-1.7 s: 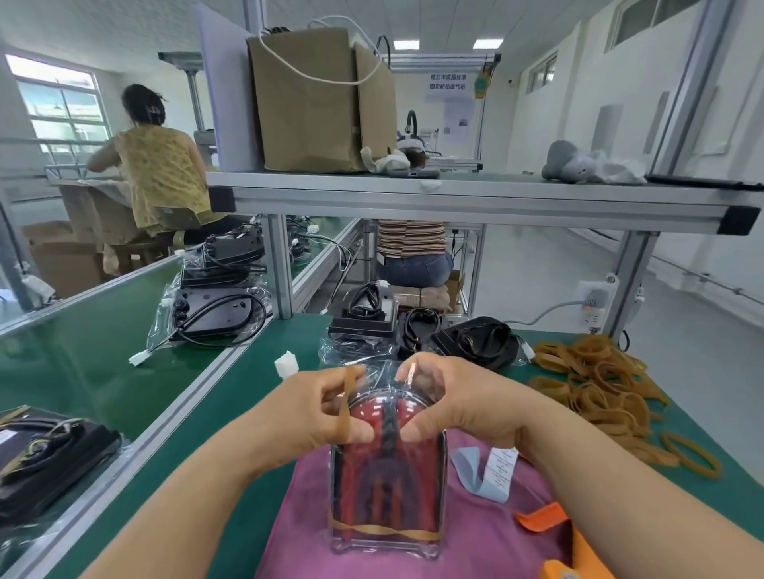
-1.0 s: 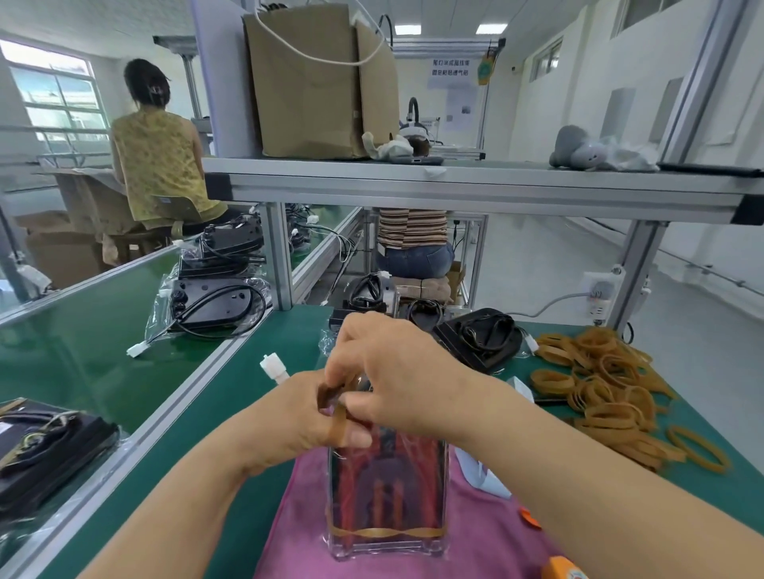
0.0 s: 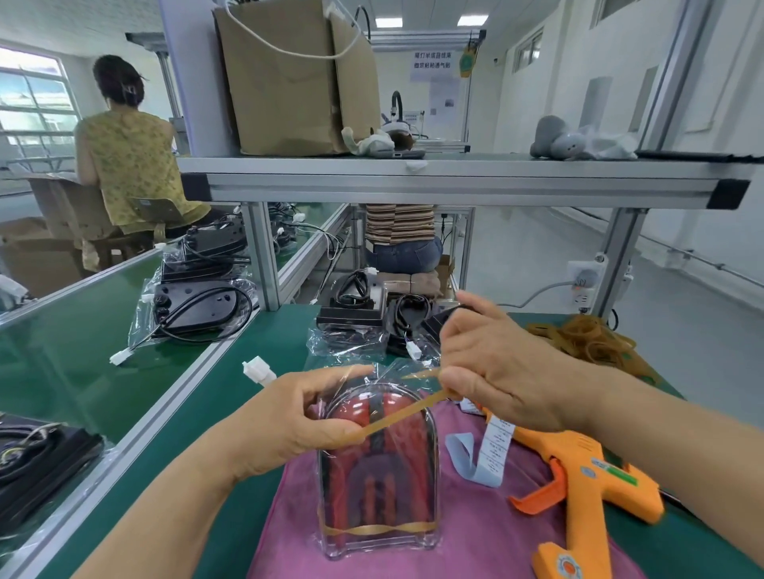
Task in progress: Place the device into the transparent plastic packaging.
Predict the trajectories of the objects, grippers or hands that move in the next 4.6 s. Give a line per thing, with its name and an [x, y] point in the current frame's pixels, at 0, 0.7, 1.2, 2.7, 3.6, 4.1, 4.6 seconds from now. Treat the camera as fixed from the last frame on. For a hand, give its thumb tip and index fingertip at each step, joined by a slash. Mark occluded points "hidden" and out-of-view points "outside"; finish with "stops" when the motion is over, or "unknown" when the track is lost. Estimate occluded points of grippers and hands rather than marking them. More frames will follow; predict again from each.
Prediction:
red and black tail light in plastic bag: [378, 468] [382, 469] [381, 470] [425, 472] [373, 454] [376, 458] [395, 466]
tan rubber band: [403, 413] [398, 422] [366, 436] [438, 400] [357, 365] [358, 368] [380, 379]
left hand: [363, 438]/[380, 367] [364, 440]/[377, 372] [361, 436]/[371, 377] [409, 386]/[412, 390] [329, 388]/[367, 407] [331, 389]/[365, 402] [330, 387]/[348, 383]
right hand: [435, 358]/[460, 390] [452, 372]/[441, 405] [359, 427]/[361, 386] [439, 358]/[394, 389] [414, 352]/[377, 365] [347, 435]/[374, 355] [402, 381]/[370, 408]

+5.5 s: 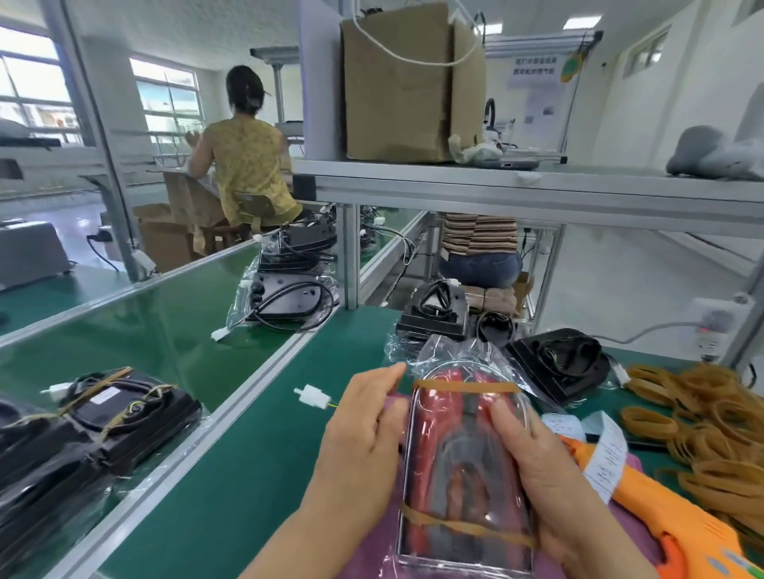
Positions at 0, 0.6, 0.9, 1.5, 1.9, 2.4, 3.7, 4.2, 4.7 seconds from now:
red and black tail light in plastic bag: [466, 472] [473, 483] [476, 488] [486, 498] [488, 502] [484, 499] [425, 390] [398, 390] [462, 472]
tan rubber band: [466, 386] [459, 412] [462, 418] [503, 437] [501, 443] [468, 427] [436, 303] [385, 329] [462, 417]
left hand: [398, 396]/[412, 362] [456, 424]/[445, 369] [454, 432]/[445, 373] [482, 440]/[473, 387] [486, 440]/[478, 387] [486, 441]/[462, 376] [408, 383]/[440, 406] [354, 370]/[378, 385] [429, 437]/[435, 467]
right hand: [487, 397]/[471, 388] [469, 427]/[482, 383] [514, 414]/[495, 399] [564, 472]/[568, 478] [560, 457]/[568, 472] [494, 410]/[492, 390] [446, 318]/[423, 337] [433, 371]/[416, 357] [502, 464]/[534, 507]

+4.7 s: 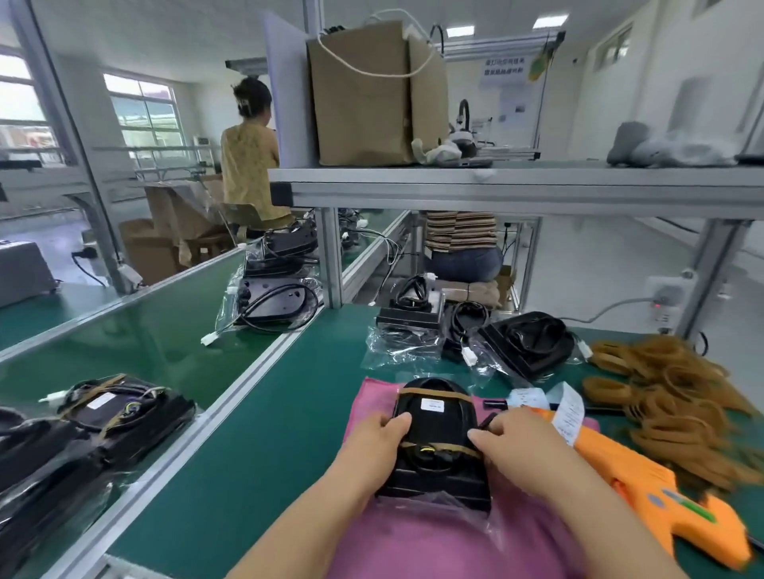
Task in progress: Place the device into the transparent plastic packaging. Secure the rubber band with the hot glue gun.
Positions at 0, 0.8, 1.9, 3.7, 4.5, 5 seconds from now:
red and black tail light in plastic bag: [436, 442] [439, 457] hidden [436, 460] stops
tan rubber band: [434, 393] [442, 408] hidden [433, 407] stops
orange hot glue gun: [645, 484] [652, 489] hidden [563, 451] [568, 449] [570, 448]
left hand: [406, 414]/[413, 440] [384, 419]/[400, 440] unknown
right hand: [470, 431]/[498, 465] [623, 518]/[679, 552] unknown

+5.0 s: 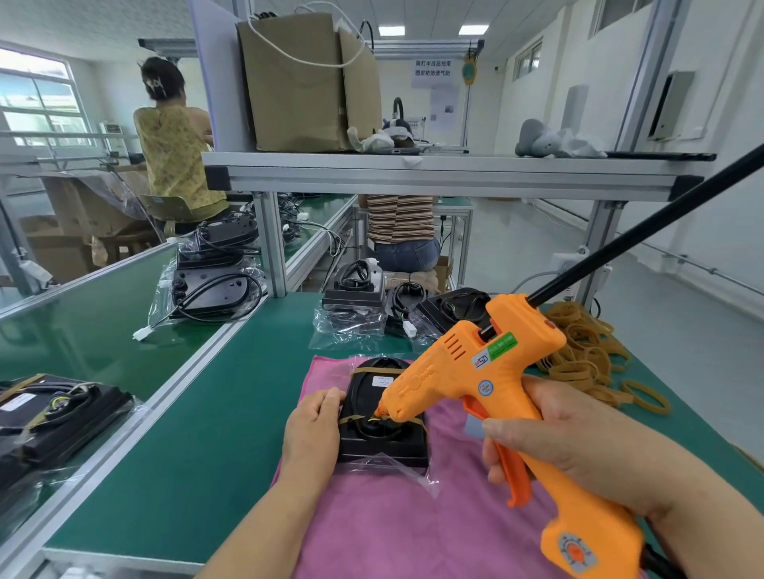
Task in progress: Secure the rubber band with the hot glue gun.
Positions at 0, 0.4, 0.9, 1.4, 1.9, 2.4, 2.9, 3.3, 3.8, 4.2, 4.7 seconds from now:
red and black tail light in plastic bag: [382, 417] [381, 416] [381, 417] [381, 414] [383, 415] [383, 415] [384, 413] [371, 379] [183, 308] [51, 322] [15, 376]
tan rubber band: [378, 370] [379, 370] [378, 370] [387, 371] [387, 370] [386, 370] [385, 368] [359, 329] [139, 260] outside outside
orange hot glue gun: [481, 367] [484, 369] [479, 367] [552, 349] [596, 413] [578, 420] stops
left hand: [333, 393]/[352, 405] [332, 394]/[351, 401] [333, 392]/[351, 401] [333, 394]/[351, 399] [333, 394]/[351, 399] [334, 394]/[351, 399] [357, 380]/[364, 407] [342, 359]/[340, 370] [165, 293]/[167, 288] [45, 293]/outside [29, 341]/outside
right hand: [479, 428]/[477, 421] [481, 429]/[483, 423] [480, 428]/[472, 415] [539, 391]/[514, 382] [593, 415]/[579, 421] [527, 397]/[541, 431] [403, 390]/[400, 418] [393, 365]/[390, 384] [190, 278]/[230, 267] [65, 279]/[93, 281] [55, 336]/[59, 360]

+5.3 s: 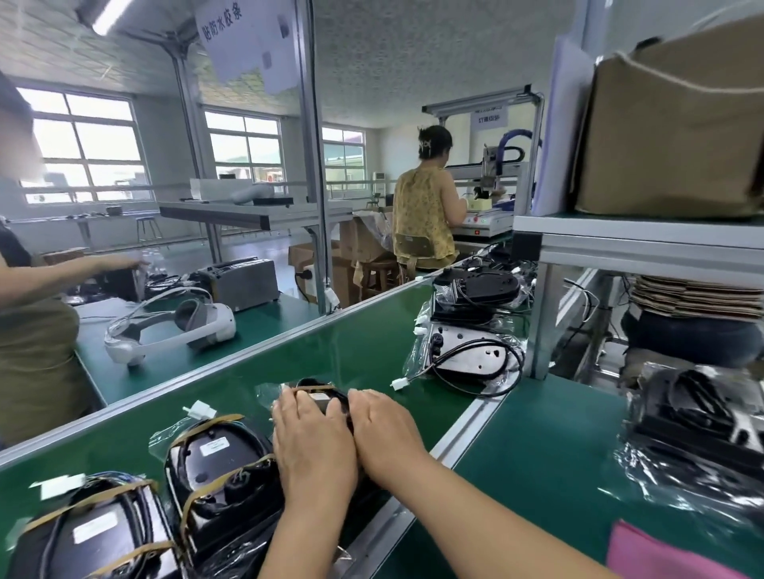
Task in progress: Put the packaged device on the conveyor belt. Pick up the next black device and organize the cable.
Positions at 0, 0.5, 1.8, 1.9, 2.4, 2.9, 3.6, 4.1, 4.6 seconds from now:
red and black tail light in plastic bag: [325, 418] [359, 427] stops
tan rubber band: [313, 388] [325, 407] hidden hidden hidden hidden hidden hidden hidden
left hand: [326, 397]/[293, 386] [508, 437]/[495, 410] outside outside outside outside outside outside outside
right hand: [354, 393]/[355, 423] [533, 484]/[532, 522] outside outside outside outside outside outside outside

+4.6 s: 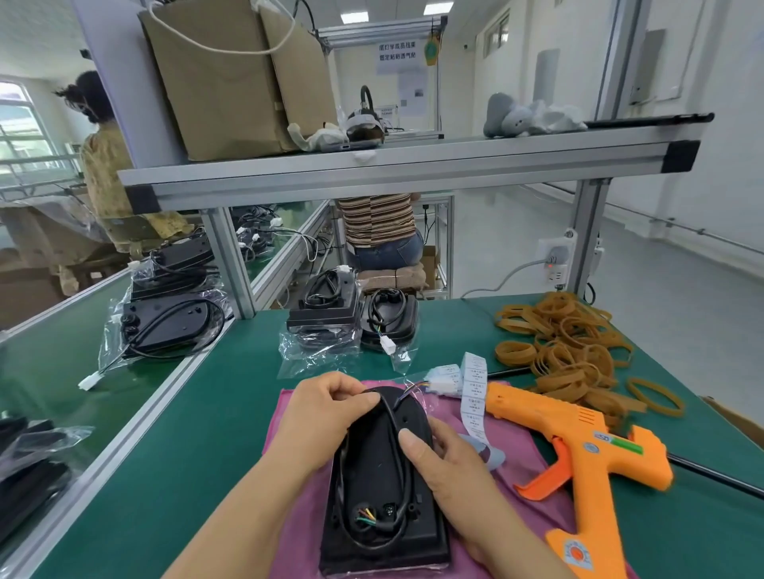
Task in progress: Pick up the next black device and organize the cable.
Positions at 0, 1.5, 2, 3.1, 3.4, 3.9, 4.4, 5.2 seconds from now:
black device with cable: [383, 484] [386, 474] [386, 474] [387, 474] [392, 472] [392, 464] [390, 484] [392, 483]
left hand: [378, 395]/[369, 401] [277, 328]/[284, 339] [253, 371]/[264, 384] [346, 428]/[357, 408] [312, 485]/[331, 467] [370, 528]/[371, 512] [414, 500]/[420, 472] [420, 471]/[401, 442]
right hand: [394, 436]/[393, 423] [406, 415]/[401, 436] [404, 412]/[400, 432] [391, 433]/[401, 423] [398, 433]/[404, 432] [399, 435]/[403, 436] [414, 450]/[409, 439] [415, 447]/[392, 437]

